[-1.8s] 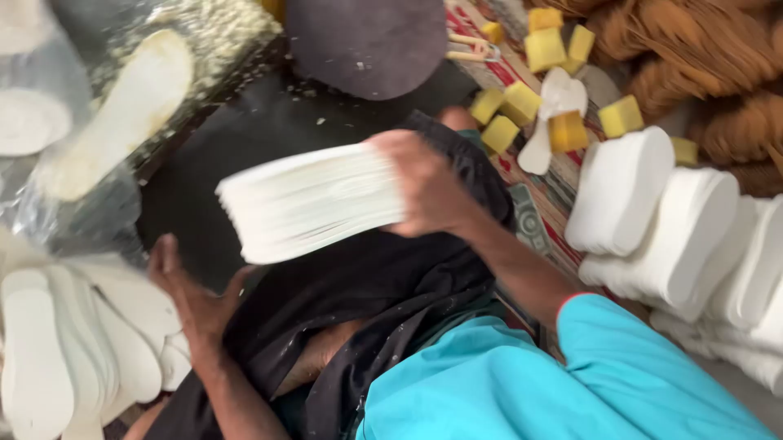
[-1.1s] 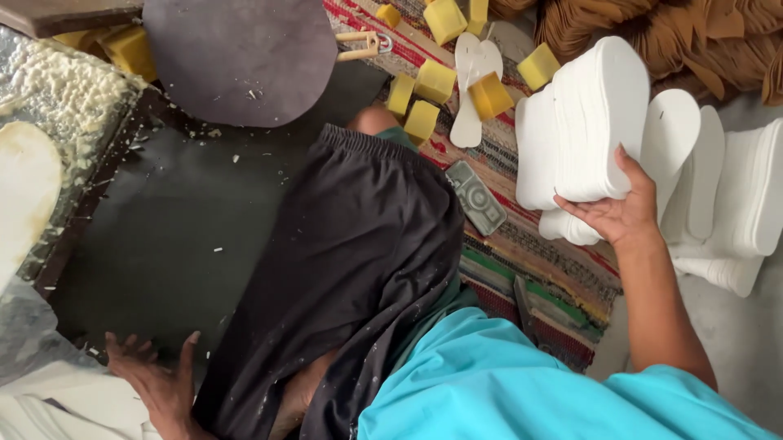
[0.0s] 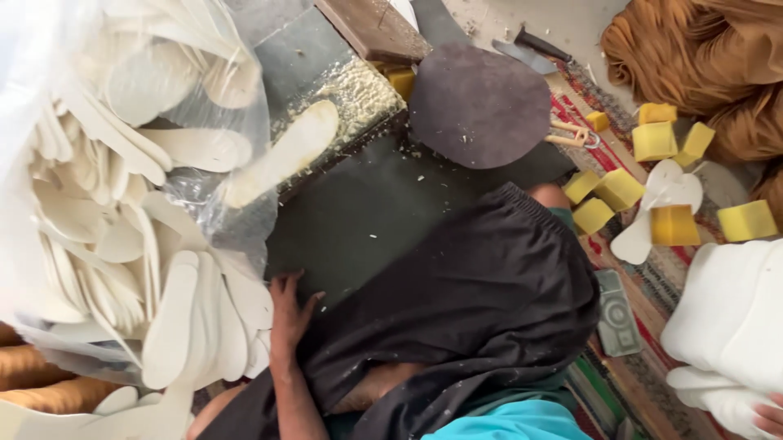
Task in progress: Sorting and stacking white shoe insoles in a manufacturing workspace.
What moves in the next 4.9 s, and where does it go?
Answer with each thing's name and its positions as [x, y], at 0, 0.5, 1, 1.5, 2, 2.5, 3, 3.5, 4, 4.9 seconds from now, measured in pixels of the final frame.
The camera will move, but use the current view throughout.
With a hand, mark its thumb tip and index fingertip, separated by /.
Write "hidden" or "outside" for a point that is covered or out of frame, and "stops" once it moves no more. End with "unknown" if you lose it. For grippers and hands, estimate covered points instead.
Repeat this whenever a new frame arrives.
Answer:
stack of white insoles: [184, 318] [184, 318] [184, 318] [184, 318] [196, 289] [215, 294] [265, 282] [328, 224] [327, 246] [298, 262]
left hand: [320, 294]/[300, 269] [320, 294]/[302, 271] [307, 289]/[290, 271] [254, 310]/[234, 297] [242, 299]/[156, 296] [239, 308]/[202, 305] [253, 311]/[246, 292] [326, 281]/[310, 260] [320, 285]/[279, 247] [316, 407]/[300, 392]
right hand: [771, 392]/[731, 377] [777, 285]/[741, 270] unknown

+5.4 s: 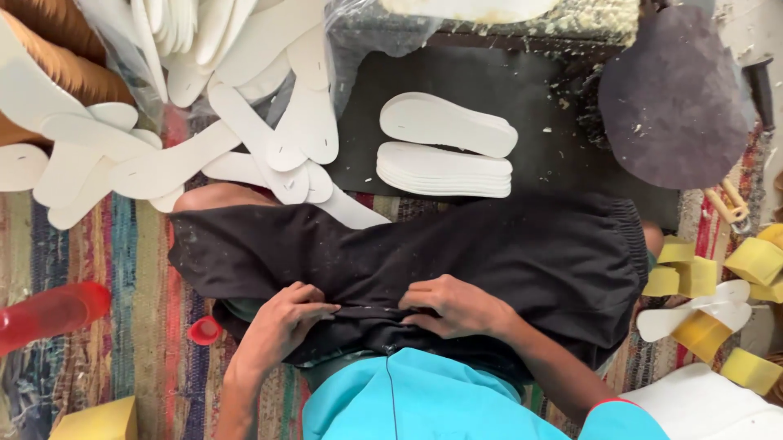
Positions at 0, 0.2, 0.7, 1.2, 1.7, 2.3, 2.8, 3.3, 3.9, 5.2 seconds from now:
stack of white insoles: [445, 149] [445, 149] [442, 145] [440, 146] [436, 137] [428, 154] [438, 141] [439, 135] [437, 130] [439, 137]
left hand: [314, 324]/[333, 306] [331, 315]/[330, 292] [396, 179]/[416, 148] [403, 168]/[400, 106] [539, 333]/[566, 279] [400, 89]/[404, 98] [322, 93]/[289, 81] [272, 39]/outside [242, 5]/outside [209, 14]/outside
right hand: [409, 326]/[405, 312] [411, 338]/[401, 318] [462, 194]/[458, 152] [460, 171]/[484, 113] [463, 166]/[473, 129] [455, 174]/[462, 139] [461, 168]/[474, 132] [463, 168]/[478, 131] [461, 160]/[475, 124] [460, 167]/[477, 131]

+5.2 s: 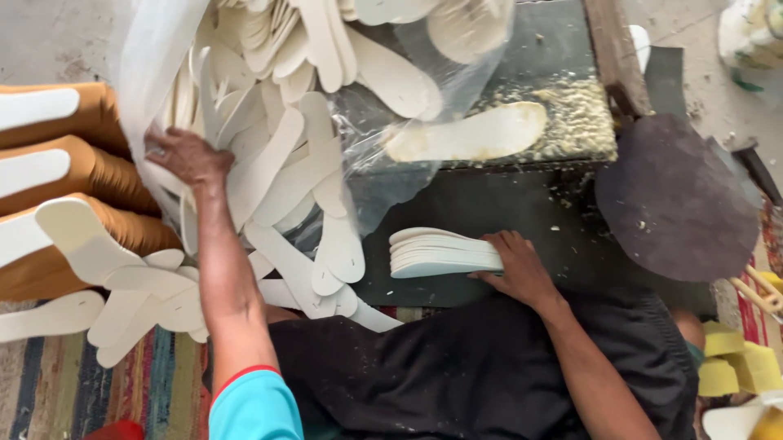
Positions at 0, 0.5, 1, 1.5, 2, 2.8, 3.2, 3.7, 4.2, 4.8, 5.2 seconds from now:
stack of white insoles: [450, 253] [449, 255] [455, 242] [455, 237] [463, 248] [462, 270] [459, 262] stops
small bundle of white insoles: [181, 141] [176, 135] [306, 177] [300, 193] [271, 239] [454, 265] hidden hidden hidden hidden hidden
fanned bundle of white insoles: hidden hidden hidden hidden hidden [318, 273] [318, 273] [318, 273] [318, 273] [314, 285] [317, 292]
left hand: [226, 159]/[162, 128] [210, 189]/[147, 171] [275, 268]/[264, 228] [313, 242]/[246, 201] [271, 253]/[250, 226] [439, 276]/[450, 250] [326, 266]/[327, 231] [208, 234]/[211, 225] [211, 266]/[204, 242] [308, 280]/[275, 232] [311, 284]/[281, 242]
right hand: [474, 275]/[484, 239] [477, 275]/[486, 239] [479, 274]/[495, 247] [481, 272]/[496, 235] [466, 280]/[483, 232] [460, 288]/[456, 239] stops

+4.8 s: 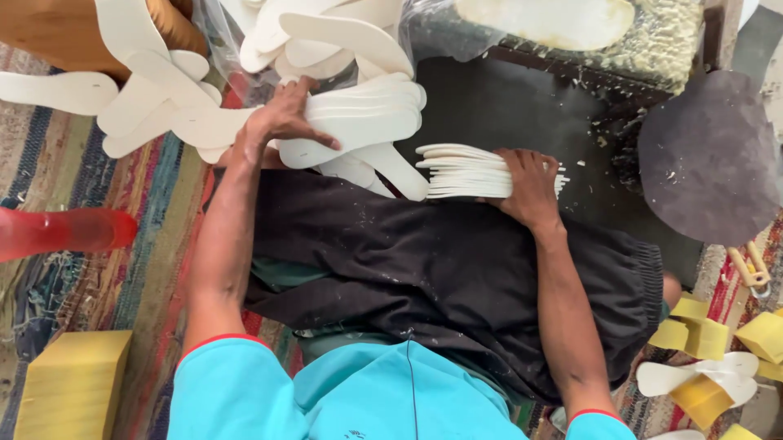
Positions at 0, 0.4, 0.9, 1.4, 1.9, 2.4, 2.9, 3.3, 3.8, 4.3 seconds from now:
stack of white insoles: [489, 172] [488, 171] [485, 174] [498, 181] [497, 159] [498, 159] [488, 162] [486, 168] [477, 165] [477, 167]
fanned bundle of white insoles: [352, 119] [354, 124] [318, 73] [537, 142] [531, 116] hidden hidden hidden hidden hidden
left hand: [335, 146]/[314, 92] [337, 152]/[318, 102] [287, 107]/[265, 64] [479, 152]/[504, 111] [476, 193]/[494, 119] [448, 208]/[494, 130] [441, 220]/[441, 116] [444, 225]/[449, 123] [445, 209]/[443, 113] [450, 217]/[445, 117]
right hand: [480, 199]/[497, 151] [479, 199]/[499, 147] [484, 195]/[499, 147] [492, 201]/[508, 154] [484, 198]/[528, 134] [484, 216]/[523, 129] [544, 166]/[577, 129] [525, 161]/[561, 121] [488, 219]/[524, 139] [475, 220]/[529, 137]

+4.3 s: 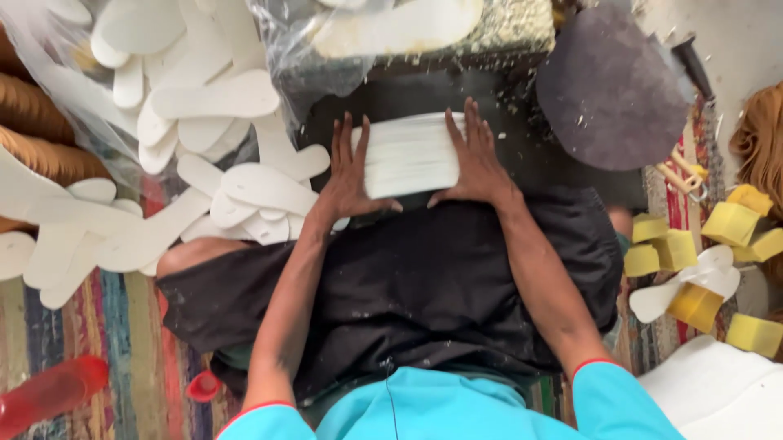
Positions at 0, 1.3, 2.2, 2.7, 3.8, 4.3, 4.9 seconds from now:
stack of white insoles: [410, 155] [418, 156] [422, 163] [423, 166] [512, 230] outside outside
left hand: [402, 209]/[363, 119] [405, 204]/[365, 118] [395, 216]/[369, 131] [394, 214]/[370, 131] [398, 238]/[385, 147] [388, 208]/[377, 155] [380, 211]/[365, 158]
right hand: [427, 205]/[447, 113] [441, 197]/[465, 110] [446, 206]/[467, 123] [449, 204]/[465, 124] [528, 294]/[596, 224] outside outside

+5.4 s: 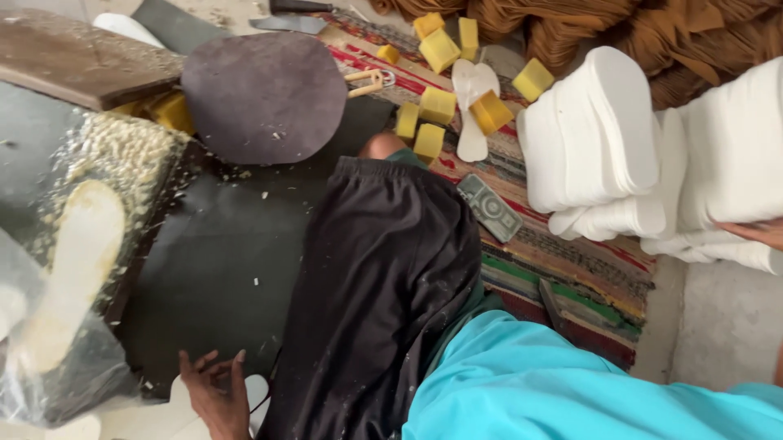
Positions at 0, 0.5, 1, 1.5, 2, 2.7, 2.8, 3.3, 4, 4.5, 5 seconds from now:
few white insoles: hidden hidden hidden hidden outside outside outside [71, 415] [208, 330] [207, 359] [157, 344]
single white insole: hidden hidden hidden hidden hidden outside outside outside outside [69, 397] [135, 322]
left hand: [241, 358]/[180, 353] [213, 388]/[195, 378] outside outside outside outside outside [156, 426]/outside [151, 382]/[64, 392] [140, 433]/[119, 432] outside

